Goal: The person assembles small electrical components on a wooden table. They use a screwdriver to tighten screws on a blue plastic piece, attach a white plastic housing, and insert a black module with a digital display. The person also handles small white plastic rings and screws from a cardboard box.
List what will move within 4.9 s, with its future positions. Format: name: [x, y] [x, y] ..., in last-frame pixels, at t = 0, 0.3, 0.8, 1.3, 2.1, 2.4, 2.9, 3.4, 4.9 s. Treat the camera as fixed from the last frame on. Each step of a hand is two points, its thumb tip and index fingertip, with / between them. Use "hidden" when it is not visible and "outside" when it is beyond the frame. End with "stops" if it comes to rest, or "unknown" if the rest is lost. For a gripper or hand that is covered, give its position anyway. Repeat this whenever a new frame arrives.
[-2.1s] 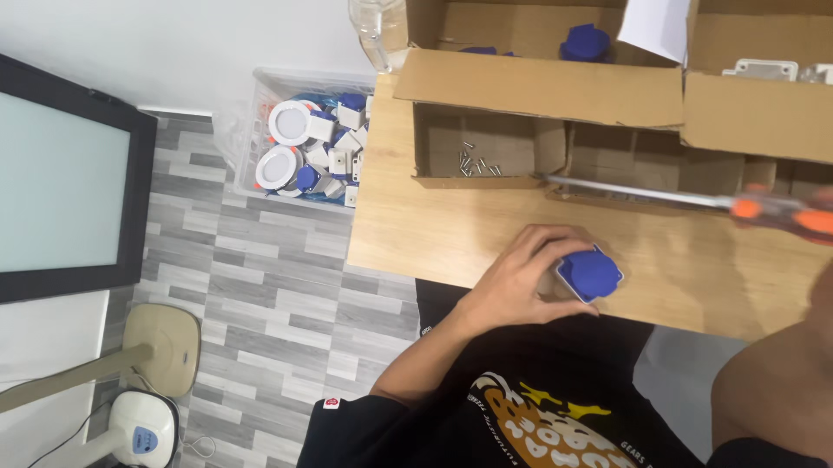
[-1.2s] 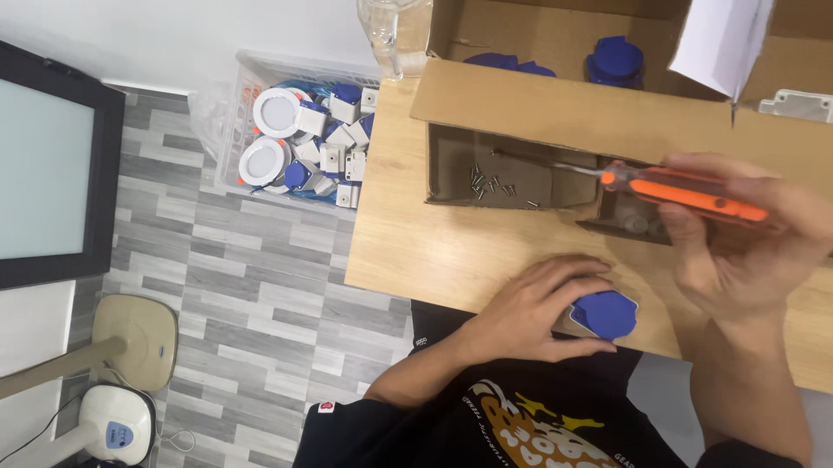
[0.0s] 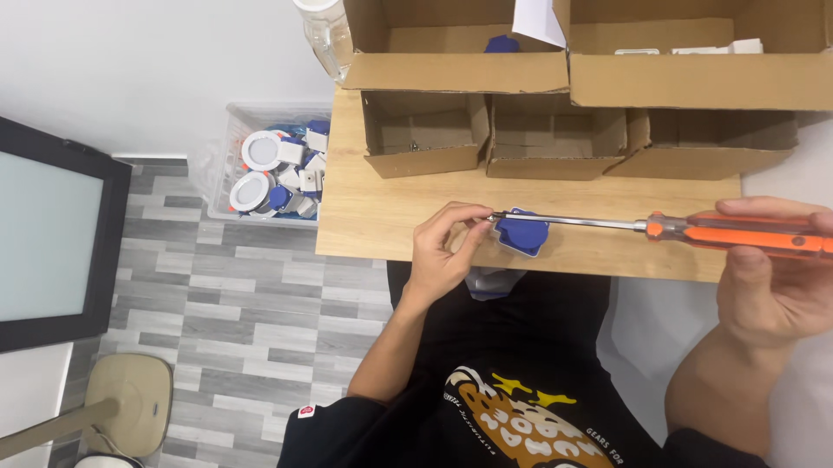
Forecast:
orange-handled screwdriver: [661, 227] [667, 236] [668, 234] [688, 242] [680, 240] [686, 237] [647, 218] [620, 204] [616, 206]
small silver screw: [491, 217] [485, 224] [493, 233] [513, 246] [510, 245] [539, 254] [543, 238] stops
left hand: [489, 225]/[489, 213] [495, 230]/[494, 216] [495, 238]/[495, 226] [516, 254]/[511, 247] [514, 256]/[509, 247] [543, 276]/[543, 227] [523, 257]/[542, 220] [534, 263]/[543, 216] [524, 261]/[542, 217]
right hand: [751, 244]/[819, 210] [761, 252]/[829, 216] [759, 243]/[742, 223] [800, 247]/[761, 208] [776, 255]/[750, 195] [771, 232]/[735, 195] [710, 224]/[779, 159] [662, 207]/[711, 144] [588, 204]/[664, 146]

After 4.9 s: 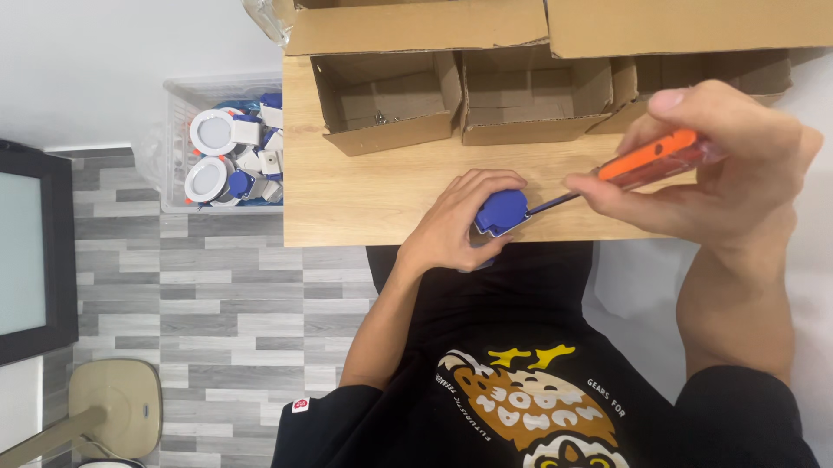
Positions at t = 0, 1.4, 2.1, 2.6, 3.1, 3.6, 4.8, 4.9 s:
orange-handled screwdriver: [604, 177] [602, 186] [596, 192] [590, 184] [595, 183] [592, 200] [581, 188] [581, 187]
right hand: [573, 174]/[658, 106] [578, 192]/[637, 116] [617, 211]/[631, 126] [587, 192]/[608, 126] [579, 203]/[615, 121] [640, 201]/[601, 153] [578, 206]/[597, 143] [558, 197]/[587, 147]

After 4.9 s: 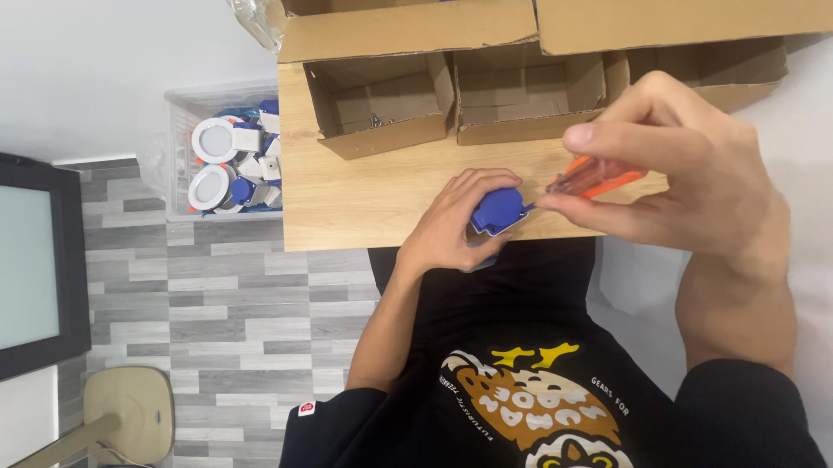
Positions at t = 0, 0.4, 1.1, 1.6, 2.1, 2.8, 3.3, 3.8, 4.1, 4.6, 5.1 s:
orange-handled screwdriver: [568, 185] [572, 195] [598, 188] [568, 100] [458, 87] [491, 88] [578, 146] [595, 230] [636, 242] [658, 238] [654, 226]
small silver screw: hidden hidden hidden hidden hidden [370, 93] [405, 135] [419, 216] [435, 226] [446, 243] [454, 244]
left hand: [505, 236]/[518, 186] [509, 235]/[517, 187] [508, 228]/[512, 182] [503, 225]/[510, 172] [510, 232]/[513, 178] [514, 236]/[508, 169] [403, 193]/[380, 172] [428, 210]/[424, 206] [438, 234]/[427, 230] [454, 254]/[441, 249] [461, 254]/[447, 255]
right hand: [547, 196]/[571, 145] [609, 192]/[582, 145] [591, 198]/[606, 159] [612, 99]/[607, 68] [517, 110]/[514, 32] [537, 96]/[544, 67] [658, 165]/[656, 122] [681, 259]/[762, 226] [740, 288]/[739, 229] [776, 263]/[739, 226] [767, 240]/[731, 203]

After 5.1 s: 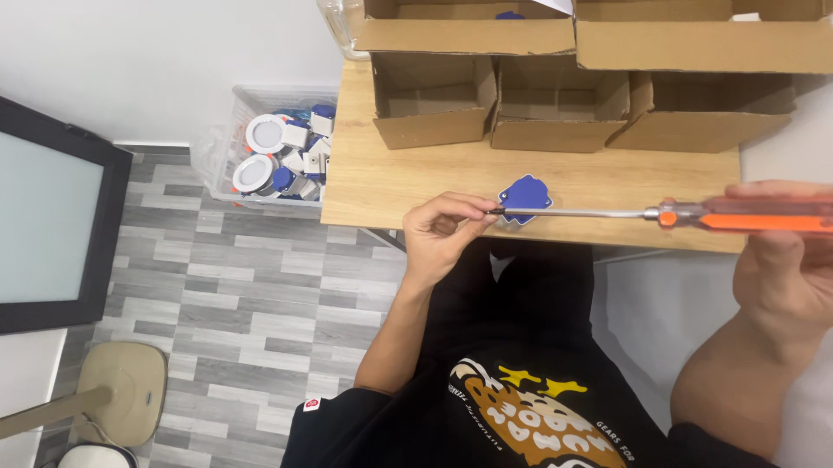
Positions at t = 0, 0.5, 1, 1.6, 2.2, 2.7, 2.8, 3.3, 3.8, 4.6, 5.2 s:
orange-handled screwdriver: [672, 214] [670, 187] [643, 162] [605, 152] [596, 145] [597, 163] [599, 160] [610, 157] [602, 161] [586, 156] [589, 147]
small silver screw: [487, 212] [556, 212] [542, 196] [532, 206] [532, 210] [540, 207] [547, 207] [550, 195] [553, 185] [545, 185] [544, 190]
left hand: [493, 222]/[481, 218] [530, 215]/[551, 182] [534, 228]/[539, 168] [539, 241]/[539, 170] [538, 239]/[538, 180] stops
right hand: [775, 222]/[744, 198] [733, 184]/[798, 117] [704, 155]/[758, 77] [632, 126]/[676, 67] [568, 146]/[629, 53] [631, 164]/[616, 95] [621, 169]/[616, 88] [550, 198]/[622, 110] [618, 172]/[610, 114] [606, 170]/[600, 92] [538, 181]/[602, 94]

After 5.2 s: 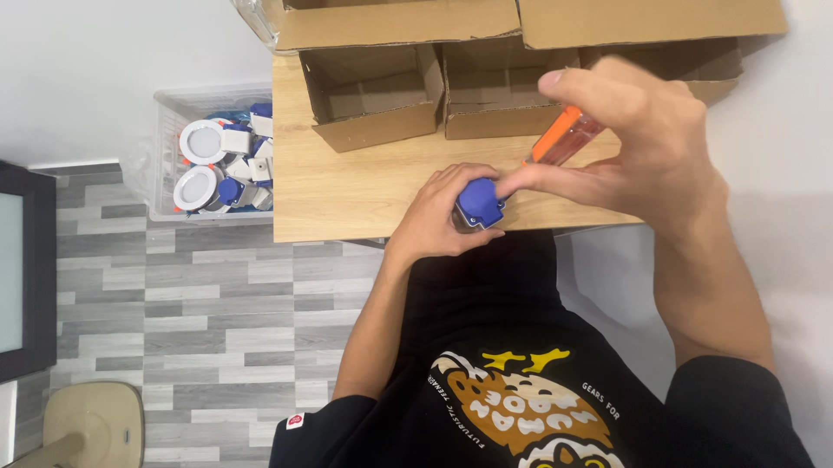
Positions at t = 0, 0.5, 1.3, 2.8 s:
orange-handled screwdriver: [543, 153] [540, 161] [543, 176] [541, 156]
right hand: [494, 192]/[550, 96] [525, 178]/[541, 97] [556, 190]/[549, 117] [515, 182]/[541, 103]

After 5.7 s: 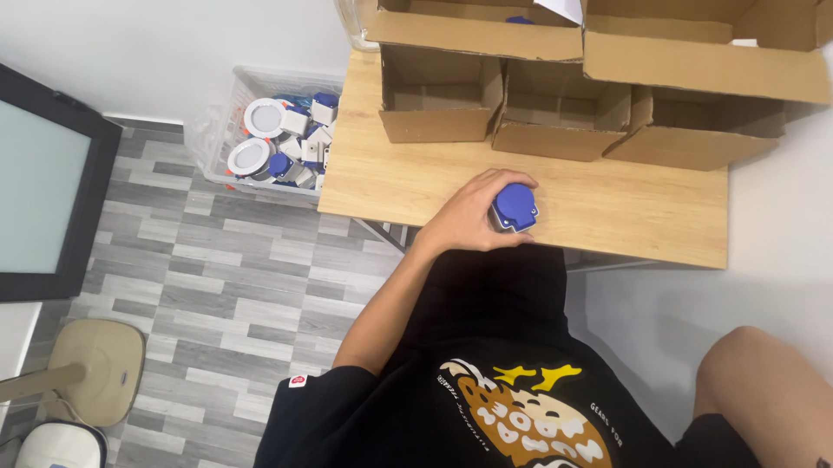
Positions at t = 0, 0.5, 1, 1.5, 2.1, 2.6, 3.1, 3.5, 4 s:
orange-handled screwdriver: hidden hidden [810, 143] outside [722, 32] outside [745, 3] [719, 6] outside
white socket with blue cap: [513, 209] [533, 197] outside outside outside outside outside outside outside
small silver screw: [535, 212] [556, 196] hidden hidden hidden hidden hidden hidden hidden
left hand: [530, 246]/[535, 183] [547, 234]/[549, 171] [618, 56]/outside outside outside outside [583, 44]/outside [587, 17]/outside [594, 28]/outside

